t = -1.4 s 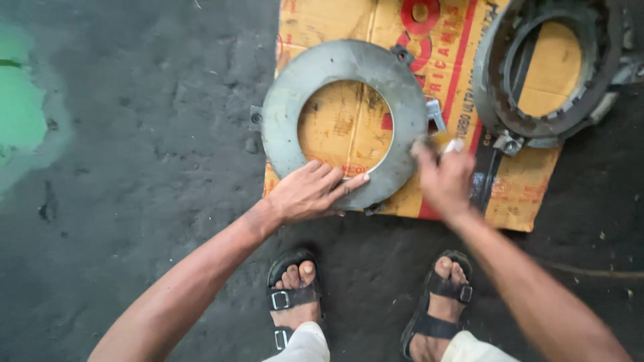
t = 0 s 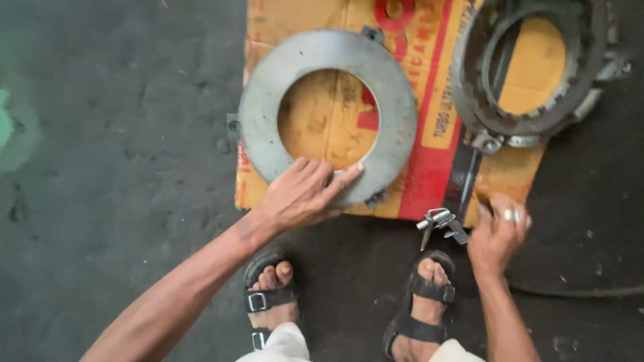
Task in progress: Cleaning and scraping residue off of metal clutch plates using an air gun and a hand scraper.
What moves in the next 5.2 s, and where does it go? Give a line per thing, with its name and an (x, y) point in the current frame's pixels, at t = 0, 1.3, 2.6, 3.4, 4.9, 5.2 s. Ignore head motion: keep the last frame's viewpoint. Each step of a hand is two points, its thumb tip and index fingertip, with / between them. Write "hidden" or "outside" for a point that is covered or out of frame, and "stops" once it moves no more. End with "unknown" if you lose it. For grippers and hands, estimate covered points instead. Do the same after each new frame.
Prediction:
smooth grey metal pressure plate ring: (328, 119) (314, 109) stops
flat scraper blade with yellow end: (486, 202) (431, 132) (427, 116) (407, 120) (419, 95) (410, 101)
left hand: (335, 221)/(359, 171) (338, 203)/(340, 165) (340, 203)/(341, 166) stops
right hand: (474, 211)/(478, 206) (413, 133)/(418, 130) (408, 126)/(409, 122) (395, 123)/(392, 120) (407, 96)/(406, 93) (397, 108)/(395, 103)

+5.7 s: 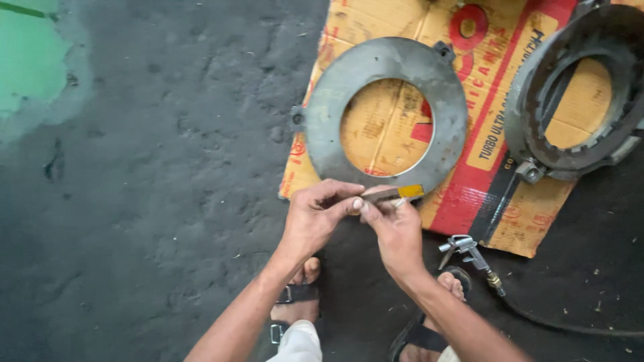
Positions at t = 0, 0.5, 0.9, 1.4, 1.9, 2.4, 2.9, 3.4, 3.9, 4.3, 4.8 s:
smooth grey metal pressure plate ring: (385, 123) (385, 123) (385, 123) (378, 110) (379, 110) (378, 110) (382, 111) (379, 111) (375, 105) (380, 106) (371, 104)
flat scraper blade with yellow end: (392, 194) (366, 206) (381, 194) (377, 191) (370, 180) (361, 167) (362, 172) (355, 152) (344, 135) (347, 144) (340, 115)
left hand: (357, 202)/(358, 188) (355, 199)/(357, 194) (298, 115)/(301, 105) (298, 108)/(296, 96) (299, 109)/(294, 93) (298, 110)/(298, 94) stops
right hand: (367, 206)/(370, 194) (369, 221)/(364, 208) (376, 195)/(378, 188) (369, 192)/(371, 182) (363, 182)/(365, 170) (357, 174)/(361, 164) (354, 169)/(358, 161) (347, 155)/(353, 147) (340, 141)/(346, 133) (339, 145)/(345, 137) (335, 122)/(343, 117)

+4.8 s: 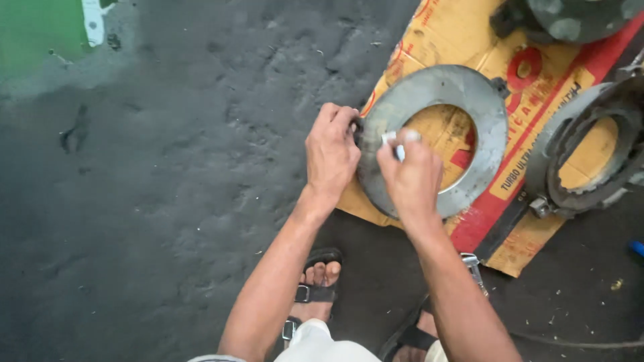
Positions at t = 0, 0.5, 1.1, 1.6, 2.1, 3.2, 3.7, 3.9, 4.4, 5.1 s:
flat scraper blade with yellow end: (394, 145) (393, 162) (389, 164) (389, 138) (378, 180) (386, 136) (393, 125) (399, 113) (434, 111) (426, 99)
left hand: (351, 132)/(361, 116) (348, 128)/(357, 118) (351, 127)/(359, 116) (356, 129)/(361, 119) (357, 129)/(360, 115) (356, 129)/(357, 115) (353, 128)/(355, 115) (351, 128)/(353, 115) (347, 144)/(346, 119) (354, 152)/(358, 123)
right hand: (387, 150)/(395, 147) (384, 149)/(392, 147) (382, 153)/(389, 155) (381, 144)/(389, 147) (370, 166)/(378, 164) (373, 140)/(381, 142) (383, 116)/(392, 115) (393, 110)/(397, 104) (424, 124)/(418, 93) (414, 89)/(422, 108)

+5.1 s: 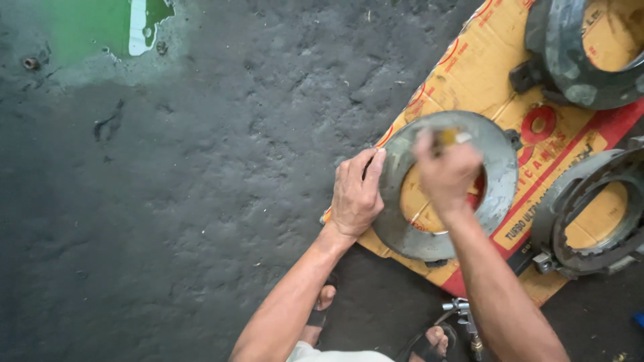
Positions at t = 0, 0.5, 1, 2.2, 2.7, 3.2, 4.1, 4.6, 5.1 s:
smooth grey metal pressure plate ring: (445, 186) (436, 187) (432, 186) (399, 180) (399, 180) (399, 180) (442, 211) (457, 220) (479, 225)
flat scraper blade with yellow end: (443, 138) (408, 154) (485, 133) (548, 342) (503, 301) (450, 272) (469, 252) (479, 254) (480, 261)
left hand: (370, 177)/(379, 150) (371, 175)/(382, 150) (366, 180)/(380, 153) (396, 233)/(410, 216) (433, 307)/(443, 293) (412, 263)/(409, 251) (422, 288)/(432, 257) (382, 280)/(418, 249) (383, 276)/(414, 249)
right hand: (432, 127)/(437, 146) (420, 130)/(425, 138) (464, 126)/(469, 140) (529, 342)/(526, 331) (497, 303)/(490, 298) (442, 273)/(437, 271) (462, 248)/(461, 247) (466, 253)/(466, 254) (465, 260)/(464, 261)

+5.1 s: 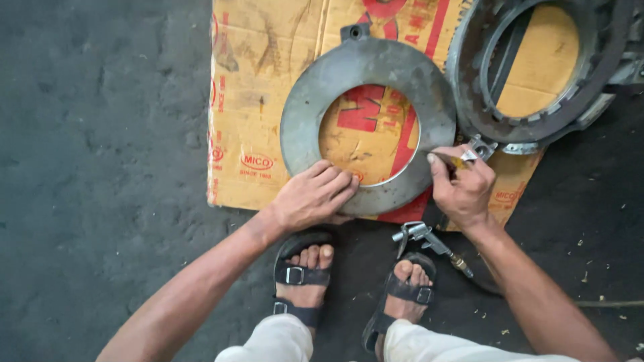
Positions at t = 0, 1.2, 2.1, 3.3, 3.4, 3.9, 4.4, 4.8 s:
flat scraper blade with yellow end: (447, 159) (422, 192) (418, 203) (419, 203) (402, 212) (424, 209) (501, 219) (515, 222)
left hand: (341, 222)/(355, 182) (340, 209)/(355, 178) (338, 219)/(354, 178) (340, 214)/(357, 177) (339, 220)/(359, 175) (349, 221)/(368, 173) (419, 212)/(447, 163) (386, 133)/(371, 57)
right hand: (428, 165)/(426, 167) (400, 197)/(397, 196) (399, 199)/(397, 198) (411, 192)/(410, 189) (400, 200)/(400, 198) (411, 200)/(412, 200) (483, 215)/(481, 217) (500, 217)/(498, 214)

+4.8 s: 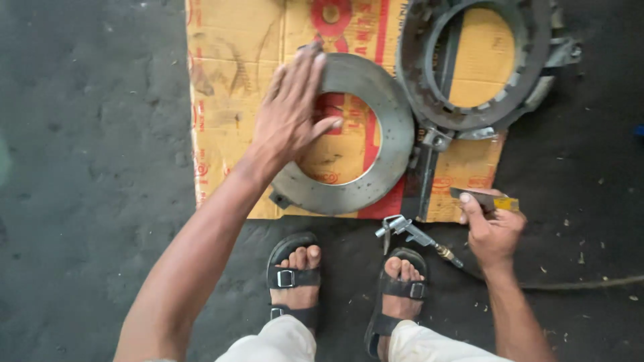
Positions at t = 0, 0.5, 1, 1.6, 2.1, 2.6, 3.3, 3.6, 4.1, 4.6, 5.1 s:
flat scraper blade with yellow end: (485, 199) (487, 196) (473, 201) (505, 209) (565, 283) (566, 238) (348, 111) (334, 113) (319, 131) (312, 150) (302, 174)
dark toothed diaphragm spring ring: (476, 52) (476, 52) (476, 52) (476, 52) (494, 68) (427, 39) (326, 187) (313, 181) (321, 175) (320, 173) (314, 180)
left hand: (346, 124)/(321, 56) (380, 116)/(345, 51) (389, 220)/(395, 162) (351, 165)/(370, 110) (413, 118)/(440, 96) (317, 28)/(337, 64) (283, 169)/(287, 150) (278, 168)/(291, 155) (278, 167)/(293, 151) (237, 156)/(297, 147) (217, 162)/(297, 151)
right hand: (470, 196)/(469, 194) (468, 196)/(465, 198) (457, 201)/(455, 198) (488, 209)/(485, 208) (542, 278)/(541, 271) (545, 234)/(541, 231) (335, 119)/(328, 122) (316, 124)/(312, 125) (306, 135)/(303, 137) (303, 144)/(303, 150) (296, 162)/(293, 152)

